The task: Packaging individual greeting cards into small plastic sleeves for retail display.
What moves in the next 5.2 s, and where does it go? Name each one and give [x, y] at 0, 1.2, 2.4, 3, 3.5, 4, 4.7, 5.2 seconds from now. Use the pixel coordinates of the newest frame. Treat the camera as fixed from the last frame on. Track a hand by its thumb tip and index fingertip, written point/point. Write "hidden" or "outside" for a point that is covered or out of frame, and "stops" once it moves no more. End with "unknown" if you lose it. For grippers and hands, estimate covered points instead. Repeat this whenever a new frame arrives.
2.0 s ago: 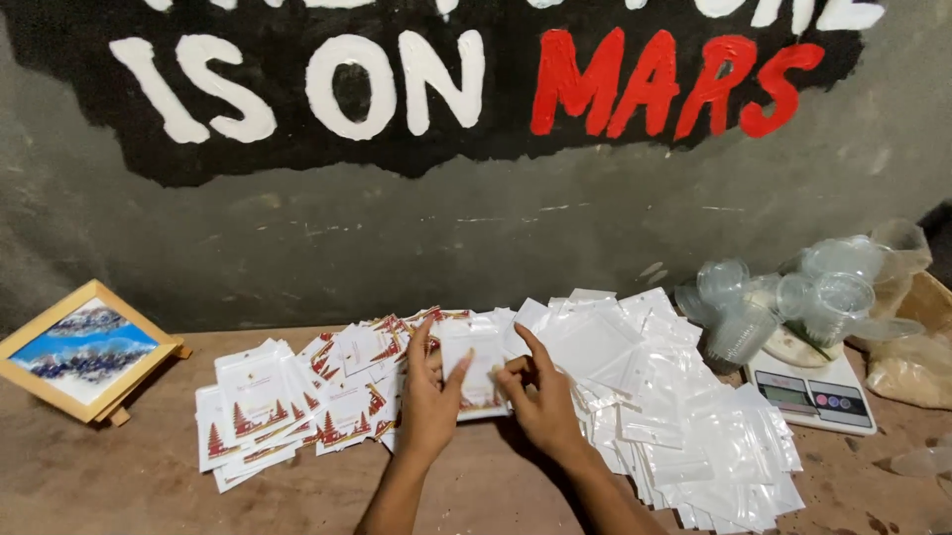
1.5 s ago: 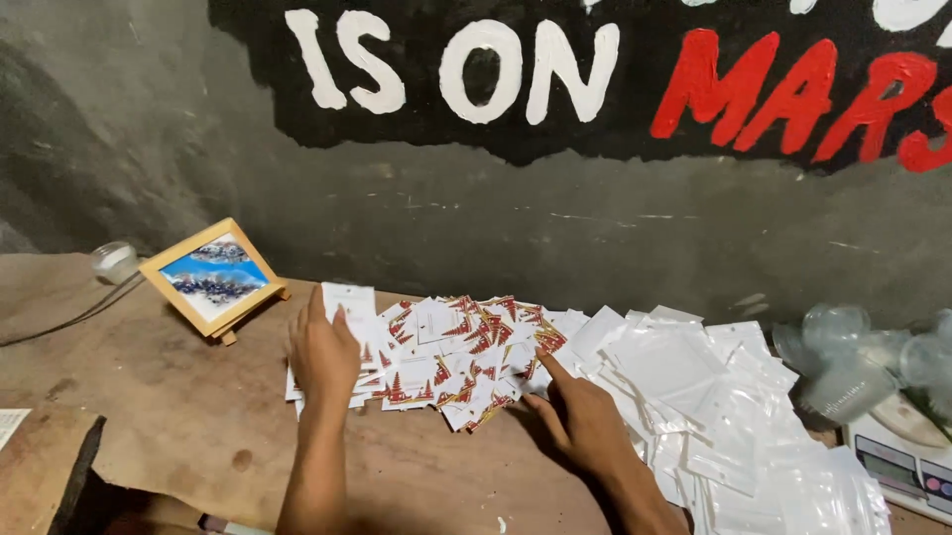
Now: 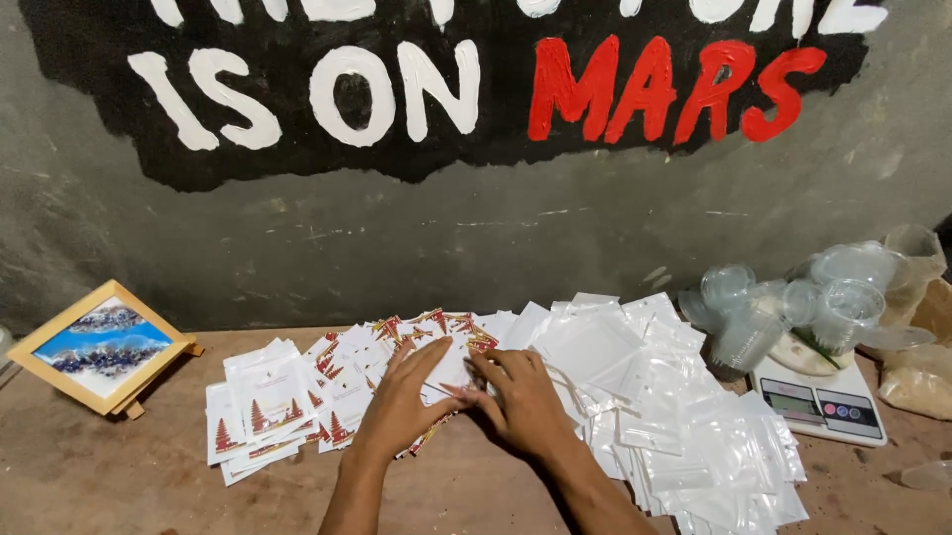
small bunch of temple-print cards: [449, 369] [474, 357] [484, 361] [471, 368] [468, 384] [458, 374] [429, 362] [429, 362]
white-backed plastic zip sleeve: hidden hidden hidden hidden hidden [589, 361] [499, 388] [488, 387]
left hand: [463, 401]/[448, 341] [455, 379]/[435, 329] [477, 401]/[458, 333] [480, 399]/[450, 338] [486, 408]/[476, 349] [474, 384]/[454, 339] [493, 408]/[475, 346] [480, 389]/[467, 342]
right hand: [464, 391]/[470, 354] [487, 372]/[498, 332] [500, 362]/[502, 335] [487, 372]/[500, 330] [507, 369]/[512, 345] [560, 363]/[617, 344] [500, 373]/[509, 344] [498, 369]/[507, 386]

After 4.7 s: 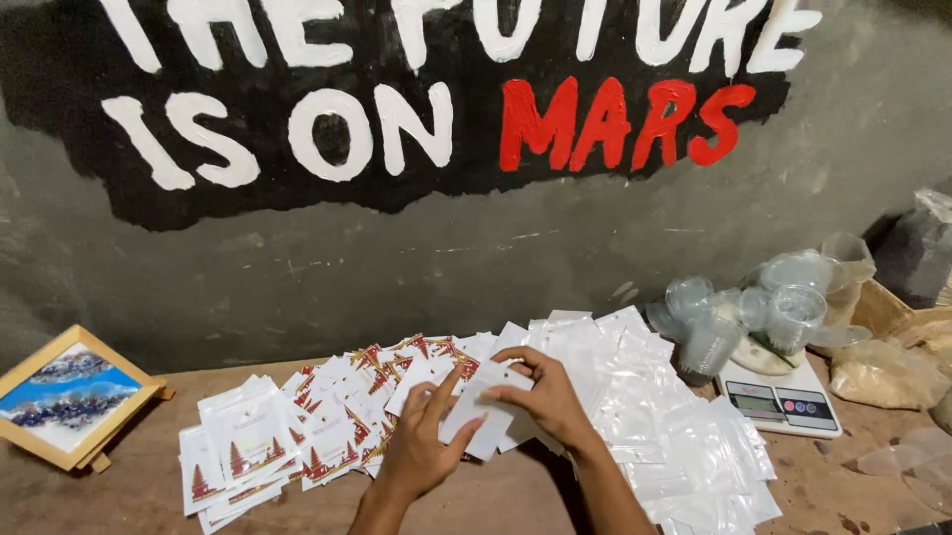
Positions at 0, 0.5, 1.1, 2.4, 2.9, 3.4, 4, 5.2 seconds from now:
white-backed plastic zip sleeve: [485, 407] [475, 407] [482, 416] [463, 388] [450, 395] [447, 406] stops
left hand: [481, 427]/[460, 367] [467, 410]/[452, 364] [478, 419]/[455, 367] [438, 405]/[434, 371] [486, 430]/[458, 368] [482, 438]/[462, 375] [472, 434]/[455, 373] [478, 427]/[458, 376]
right hand: [485, 392]/[492, 364] [484, 388]/[493, 405] [486, 383]/[489, 403] [503, 392]/[489, 390] [471, 408]/[476, 403] [464, 424]/[473, 412] [467, 420]/[462, 399] [476, 403]/[459, 409]

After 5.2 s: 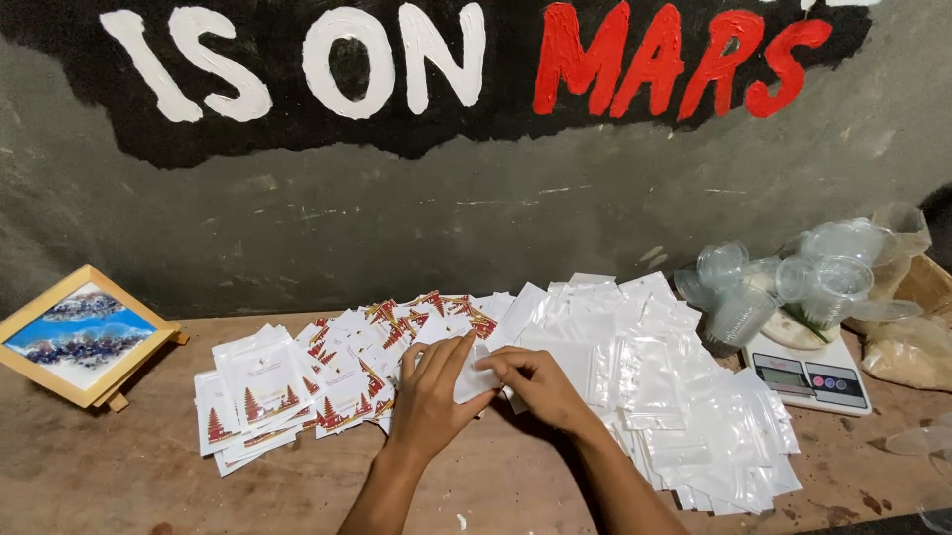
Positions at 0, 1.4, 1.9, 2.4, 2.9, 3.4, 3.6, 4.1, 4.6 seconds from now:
white-backed plastic zip sleeve: [461, 370] [434, 348] [451, 359] stops
white card with red temple print: hidden [482, 332] [529, 340] [508, 346] [501, 341] [497, 355] [491, 361] [481, 361] [478, 363]
left hand: [493, 387]/[476, 335] [458, 355]/[427, 315] [479, 376]/[464, 328] [476, 379]/[460, 327] [473, 375]/[455, 325] [476, 377]/[455, 325] [472, 377]/[456, 327] [471, 384]/[466, 333] [477, 389]/[471, 337]
right hand: [494, 363]/[475, 368] [491, 365]/[494, 319] [528, 337]/[533, 331] [500, 373]/[510, 354] [499, 361]/[507, 322] [496, 366]/[494, 341] [494, 371]/[485, 347] [491, 375]/[482, 351] [490, 385]/[485, 344]

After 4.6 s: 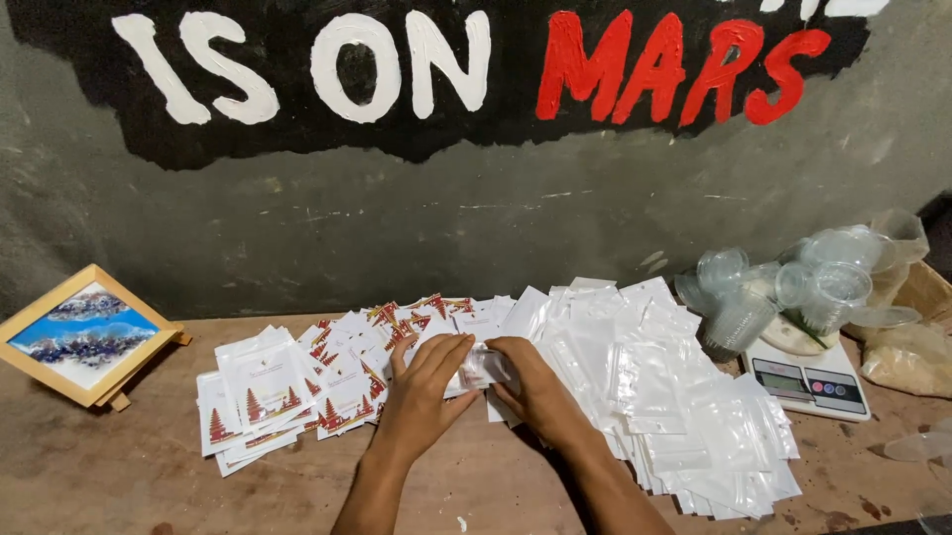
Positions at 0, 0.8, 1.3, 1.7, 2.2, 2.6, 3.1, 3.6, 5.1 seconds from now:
white-backed plastic zip sleeve: [452, 366] [450, 360] [459, 363] [463, 373] [466, 375] [469, 377] [472, 381] [473, 381] [483, 398]
white card with red temple print: [479, 366] [465, 357] [468, 365] hidden hidden hidden hidden hidden [483, 410]
left hand: [479, 391]/[473, 340] [474, 373]/[452, 322] [485, 386]/[471, 332] [490, 396]/[484, 340] [495, 404]/[495, 348] [500, 408]/[505, 355] [504, 416]/[513, 364] [506, 416]/[506, 357] [478, 370]/[482, 367]
right hand: [492, 387]/[487, 346] [496, 376]/[495, 322] [499, 362]/[492, 343] [488, 369]/[494, 374] [491, 373]/[518, 388] [497, 379]/[504, 382] [496, 382]/[510, 384] [492, 377]/[498, 380] [483, 374]/[489, 360]

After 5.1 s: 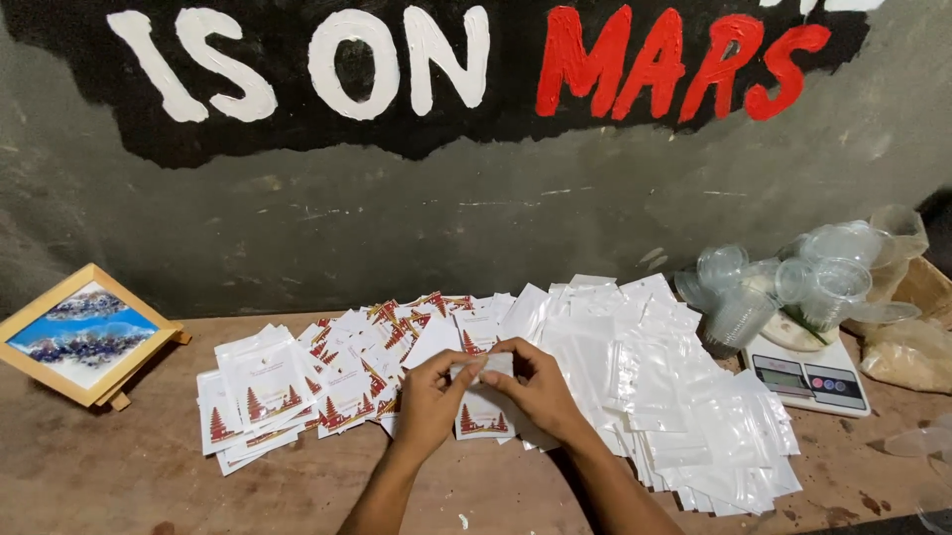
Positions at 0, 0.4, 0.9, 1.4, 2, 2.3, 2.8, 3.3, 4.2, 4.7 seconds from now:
white-backed plastic zip sleeve: [483, 397] [486, 404] [486, 406] [483, 404] [456, 338] [274, 342] [262, 371] [273, 375] stops
white card with red temple print: [483, 409] [486, 415] [486, 416] [483, 416] [460, 350] [282, 351] [271, 380] stops
white-backed plastic zip sleeve: hidden hidden hidden hidden hidden hidden hidden hidden [545, 367] [526, 364]
left hand: [478, 368]/[483, 365] [478, 372]/[485, 367] [473, 362]/[488, 361] [462, 352]/[459, 391] [431, 342]/[414, 310] [257, 353]/[219, 321] [240, 360]/[212, 334] [478, 355]/[487, 341] [518, 377]/[507, 335] [496, 361]/[498, 357]
right hand: [483, 372]/[489, 358] [482, 370]/[487, 374] [493, 354]/[492, 378] [505, 349]/[494, 380] [524, 346]/[532, 301] [478, 373]/[483, 322] [486, 371]/[490, 327] [516, 352]/[517, 342] [556, 331]/[558, 326] [524, 355]/[578, 312]

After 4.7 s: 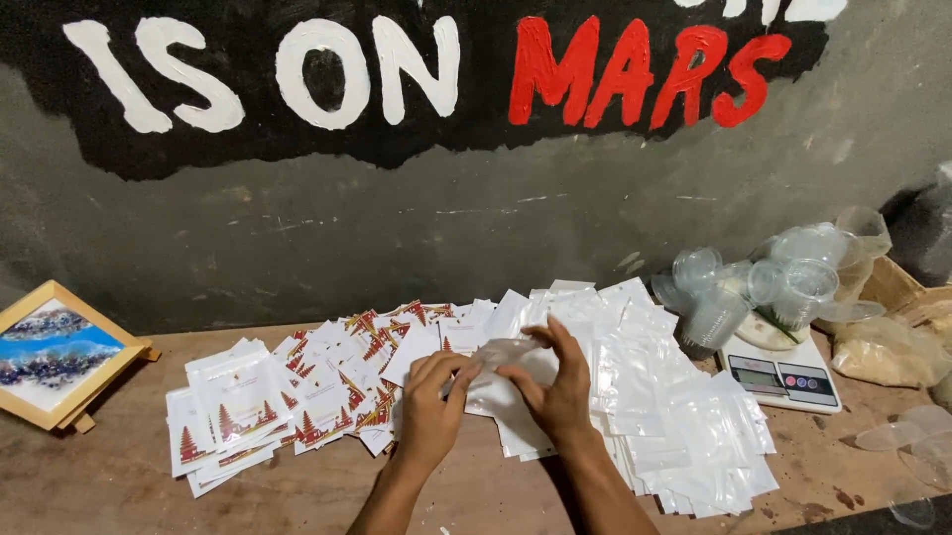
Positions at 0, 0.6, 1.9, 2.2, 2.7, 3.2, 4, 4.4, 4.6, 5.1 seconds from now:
white-backed plastic zip sleeve: [503, 374] [481, 350] [447, 367] [446, 368] [446, 369] [409, 351] [446, 368] [430, 359] stops
white card with red temple print: hidden hidden hidden hidden hidden [463, 346] [511, 360] [494, 349] stops
left hand: [473, 372]/[475, 368] [465, 361]/[458, 343] [481, 399]/[473, 336] [480, 400]/[473, 341] [478, 402]/[468, 342] [441, 363]/[412, 319] [482, 395]/[460, 337] [462, 384]/[444, 330] stops
right hand: [501, 366]/[553, 321] [485, 353]/[493, 319] [473, 370]/[495, 387] [470, 371]/[491, 388] [467, 374]/[467, 376] [475, 381]/[462, 350] [503, 365]/[514, 369] [474, 373]/[505, 319] [480, 366]/[507, 316] [481, 374]/[507, 311]

